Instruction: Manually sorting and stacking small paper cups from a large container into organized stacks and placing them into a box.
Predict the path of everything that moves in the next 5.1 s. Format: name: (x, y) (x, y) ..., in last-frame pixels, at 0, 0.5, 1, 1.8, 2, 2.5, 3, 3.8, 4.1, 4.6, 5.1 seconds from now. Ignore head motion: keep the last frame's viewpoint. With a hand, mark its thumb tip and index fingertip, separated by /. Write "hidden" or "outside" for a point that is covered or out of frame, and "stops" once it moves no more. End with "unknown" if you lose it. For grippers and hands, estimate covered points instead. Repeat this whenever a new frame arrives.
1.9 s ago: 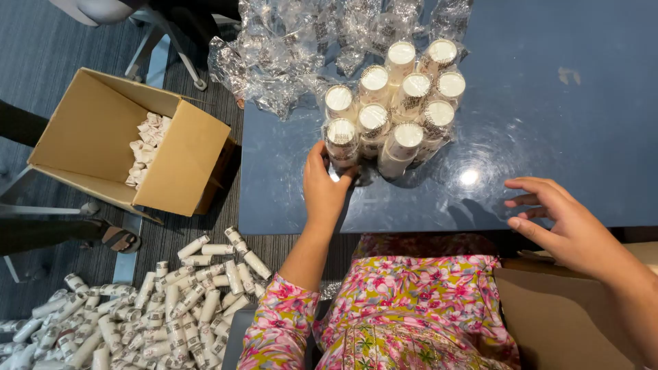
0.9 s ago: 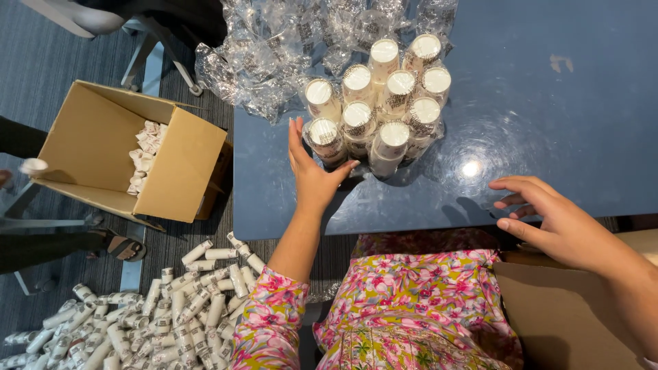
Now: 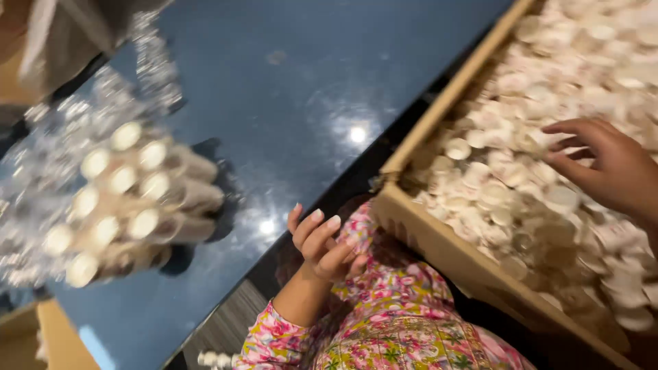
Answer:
stack of nested white paper cups: hidden hidden (586, 171) (561, 162) (556, 166) (556, 176) (569, 175) (554, 178) (562, 179) (562, 160) (557, 159)
white paper cup with red print: hidden hidden hidden hidden hidden hidden hidden (599, 166) (615, 165) hidden hidden
left hand: (366, 256)/(350, 240) (542, 181)/(540, 150) (568, 191)/(567, 153) (558, 189)/(580, 135) (549, 191)/(575, 133) (545, 200)/(578, 130) (553, 197)/(587, 154) (561, 200)/(573, 125) (565, 205)/(579, 120) (549, 182)/(581, 135) (544, 183)/(573, 115)
right hand: (546, 158)/(548, 129) (558, 196)/(561, 187) (614, 182)/(630, 163) (578, 173)/(596, 160) (552, 189)/(561, 178) (614, 166)/(627, 150) (594, 146)/(594, 139) (636, 168)/(604, 143) (639, 171)/(628, 165) (514, 189)/(520, 175) (609, 162)/(609, 150)

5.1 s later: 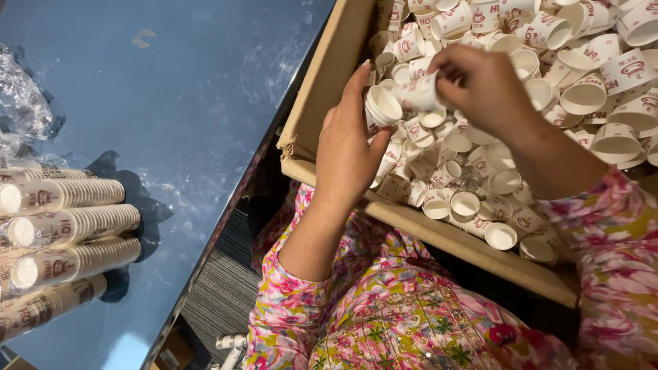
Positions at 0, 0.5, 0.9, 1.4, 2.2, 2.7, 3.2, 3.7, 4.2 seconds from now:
stack of nested white paper cups: (381, 108) (403, 110) (398, 110) (396, 117) (399, 112) (394, 112) (396, 110) (393, 107) (401, 110)
white paper cup with red print: hidden hidden hidden hidden hidden (433, 54) (402, 91) hidden hidden
left hand: (388, 132)/(363, 65) (409, 142)/(408, 72) (398, 137)/(399, 80) (398, 144)/(386, 68) (406, 140)/(402, 84) (400, 143)/(386, 67) (397, 138)/(386, 66) (396, 135)/(384, 76) (406, 138)/(398, 77)
right hand: (438, 80)/(432, 70) (425, 73)/(414, 61) (440, 99)/(436, 98) (470, 71)/(460, 61) (431, 110)/(424, 109) (441, 72)/(446, 64) (414, 90)/(410, 80) (449, 63)/(445, 52) (424, 98)/(419, 91)

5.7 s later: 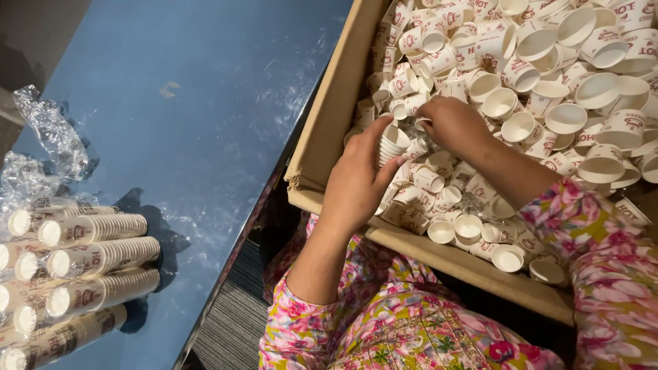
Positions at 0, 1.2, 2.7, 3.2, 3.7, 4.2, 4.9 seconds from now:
stack of nested white paper cups: (393, 146) (392, 150) (410, 161) (397, 148) (398, 149) (396, 149) (402, 160)
left hand: (404, 160)/(387, 116) (407, 165)/(382, 131) (415, 190)/(410, 121) (402, 173)/(389, 116) (401, 175)/(391, 118) (401, 175)/(390, 119) (407, 185)/(393, 122)
right hand: (425, 126)/(420, 118) (417, 146)/(406, 104) (417, 158)/(396, 107) (413, 134)/(421, 114) (418, 124)/(421, 98) (475, 98)/(473, 95) (415, 150)/(387, 123)

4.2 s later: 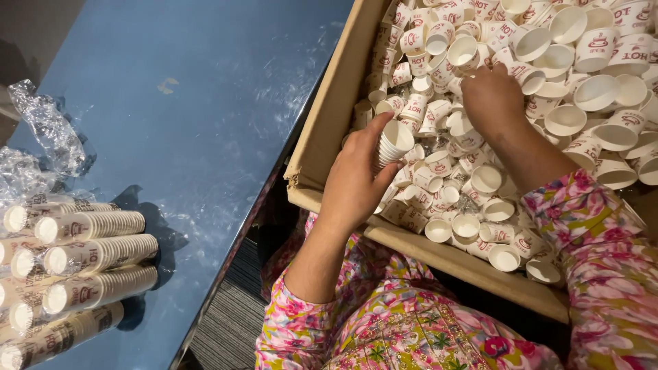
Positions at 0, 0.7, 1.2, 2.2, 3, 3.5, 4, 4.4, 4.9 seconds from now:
stack of nested white paper cups: (394, 143) (399, 155) (398, 147) (380, 135) (400, 149) (392, 143) (393, 142) (400, 147) (399, 147)
left hand: (398, 169)/(387, 113) (404, 179)/(390, 116) (401, 171)/(396, 120) (391, 153)/(366, 102) (399, 171)/(395, 123) (398, 164)/(386, 114) (403, 167)/(383, 105) (403, 171)/(396, 118) (400, 172)/(395, 118)
right hand: (473, 93)/(471, 91) (413, 144)/(385, 117) (502, 59)/(512, 31) (410, 142)/(402, 128) (456, 108)/(462, 89) (435, 99)/(436, 79) (407, 155)/(406, 141) (445, 105)/(447, 74) (454, 126)/(452, 121)

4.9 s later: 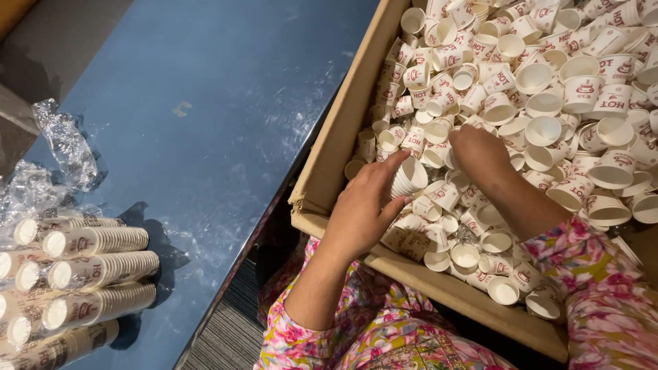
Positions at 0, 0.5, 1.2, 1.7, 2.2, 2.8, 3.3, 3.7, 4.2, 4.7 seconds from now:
stack of nested white paper cups: (407, 178) (406, 176) (408, 179) (406, 171) (397, 163) (416, 186) (413, 184) (414, 186) (415, 184) (406, 173)
white paper cup with red print: hidden (430, 141) (420, 169) hidden hidden hidden hidden hidden hidden hidden
left hand: (408, 202)/(405, 150) (407, 200)/(401, 149) (415, 205)/(397, 142) (407, 197)/(397, 146) (402, 188)/(383, 138) (413, 214)/(418, 157) (411, 211)/(414, 156) (411, 211)/(417, 157) (412, 210)/(417, 156) (405, 200)/(397, 144)
right hand: (460, 157)/(458, 152) (442, 137)/(445, 126) (414, 161)/(414, 155) (431, 154)/(426, 147) (427, 149)/(423, 145) (422, 145)/(420, 132) (442, 135)/(442, 128) (434, 145)/(436, 135) (429, 148)/(427, 138) (455, 127)/(444, 117)

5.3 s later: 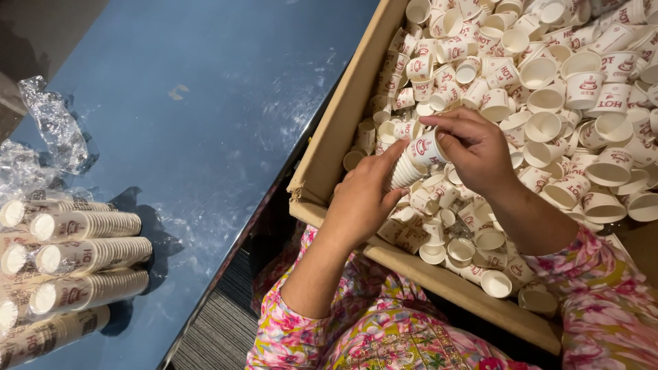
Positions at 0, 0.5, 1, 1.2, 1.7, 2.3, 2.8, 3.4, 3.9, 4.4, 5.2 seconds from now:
stack of nested white paper cups: (410, 166) (404, 170) (416, 154) (418, 154) (419, 156) (417, 155) (413, 157) (409, 160) (410, 161) (409, 162) (404, 161)
left hand: (404, 194)/(403, 139) (409, 195)/(382, 131) (416, 196)/(391, 145) (410, 191)/(395, 143) (400, 190)/(394, 144) (404, 187)/(388, 146) (394, 188)/(380, 147) (403, 186)/(383, 148) (403, 185)/(391, 143) (404, 185)/(390, 145) (402, 182)/(385, 144)
right hand: (441, 136)/(425, 121) (423, 152)/(404, 140) (439, 153)/(432, 106) (446, 148)/(436, 102) (445, 154)/(439, 108) (436, 158)/(439, 117) (428, 162)/(433, 118) (423, 167)/(430, 126) (421, 169)/(430, 124) (420, 171)/(427, 126) (421, 179)/(419, 118)

